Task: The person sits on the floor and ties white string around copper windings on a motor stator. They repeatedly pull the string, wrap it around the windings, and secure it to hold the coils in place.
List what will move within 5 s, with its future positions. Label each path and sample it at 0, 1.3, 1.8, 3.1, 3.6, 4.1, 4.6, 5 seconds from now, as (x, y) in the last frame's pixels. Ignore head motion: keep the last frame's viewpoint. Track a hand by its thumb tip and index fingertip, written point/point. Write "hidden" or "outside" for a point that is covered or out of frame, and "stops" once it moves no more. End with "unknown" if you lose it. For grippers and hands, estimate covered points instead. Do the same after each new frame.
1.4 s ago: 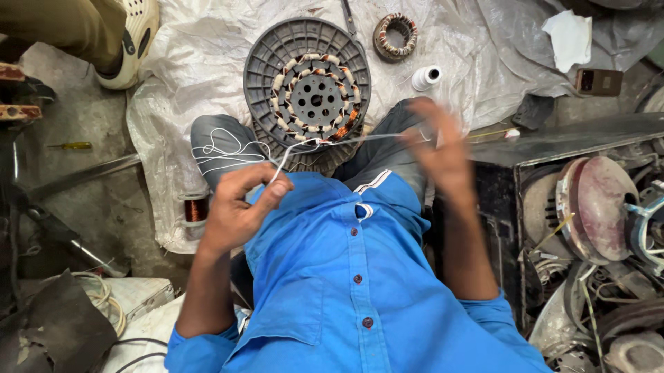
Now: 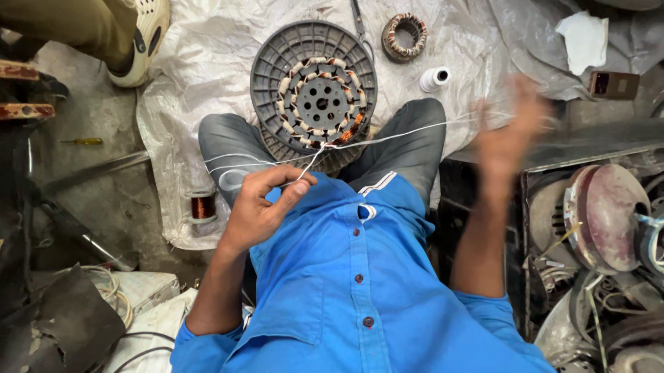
white string: (337, 147) (347, 141) (327, 148) (333, 144) (320, 159) (320, 144) (327, 138) (323, 134)
left hand: (306, 186)/(310, 180) (303, 187)/(309, 183) (310, 188)/(314, 183) (287, 235)/(295, 217) (304, 196)/(318, 191) (303, 110)/(300, 81) (315, 152)/(317, 141) (316, 154)/(319, 144)
right hand: (474, 111)/(502, 87) (602, 117)/(587, 119) (344, 175)/(349, 165) (485, 120)/(485, 120) (332, 173)/(330, 157) (332, 161)/(335, 155) (336, 163)/(340, 158) (333, 146)/(336, 138)

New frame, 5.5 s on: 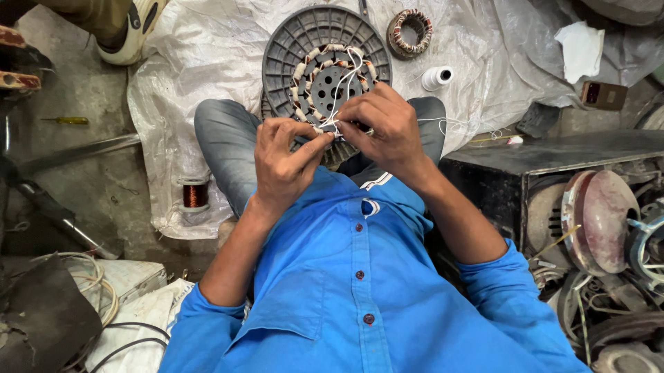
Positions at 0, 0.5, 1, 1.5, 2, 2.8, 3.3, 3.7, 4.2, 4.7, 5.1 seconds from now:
white string: (332, 120) (330, 129) (331, 120) (333, 116) (338, 118) (360, 170) (322, 195) (325, 187) (329, 179) (328, 177) (386, 181)
left hand: (325, 146)/(331, 135) (321, 147)/(328, 132) (323, 145)/(330, 134) (324, 144)/(333, 130) (332, 145)/(333, 131) (331, 143)/(331, 128) (328, 144)/(330, 129) (324, 143)/(331, 133) (323, 144)/(331, 136) (321, 149)/(329, 140) (339, 184)/(340, 175)
right hand: (339, 126)/(344, 119) (336, 157)/(341, 154) (338, 126)/(345, 118) (339, 122)/(346, 112) (364, 123)/(375, 118) (351, 155)/(363, 142) (325, 243)/(312, 235) (315, 246)/(314, 236) (310, 248)/(308, 237) (315, 252)/(313, 243) (434, 189)/(421, 188)

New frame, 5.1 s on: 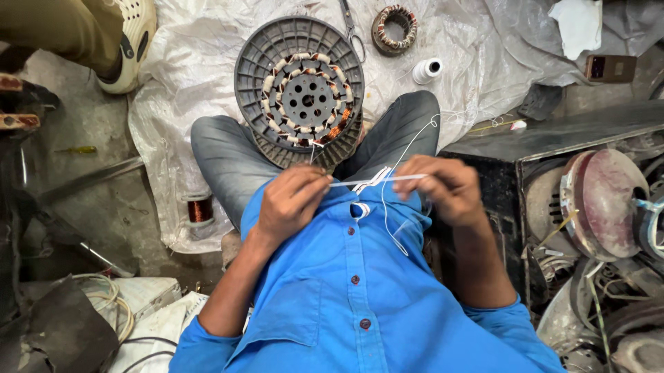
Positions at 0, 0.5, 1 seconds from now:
white string: (373, 181) (381, 157) (333, 190)
left hand: (329, 188)/(329, 179) (326, 187)/(324, 170) (287, 208)/(291, 208)
right hand: (420, 186)/(408, 186) (449, 146)/(438, 149) (377, 183)/(381, 176)

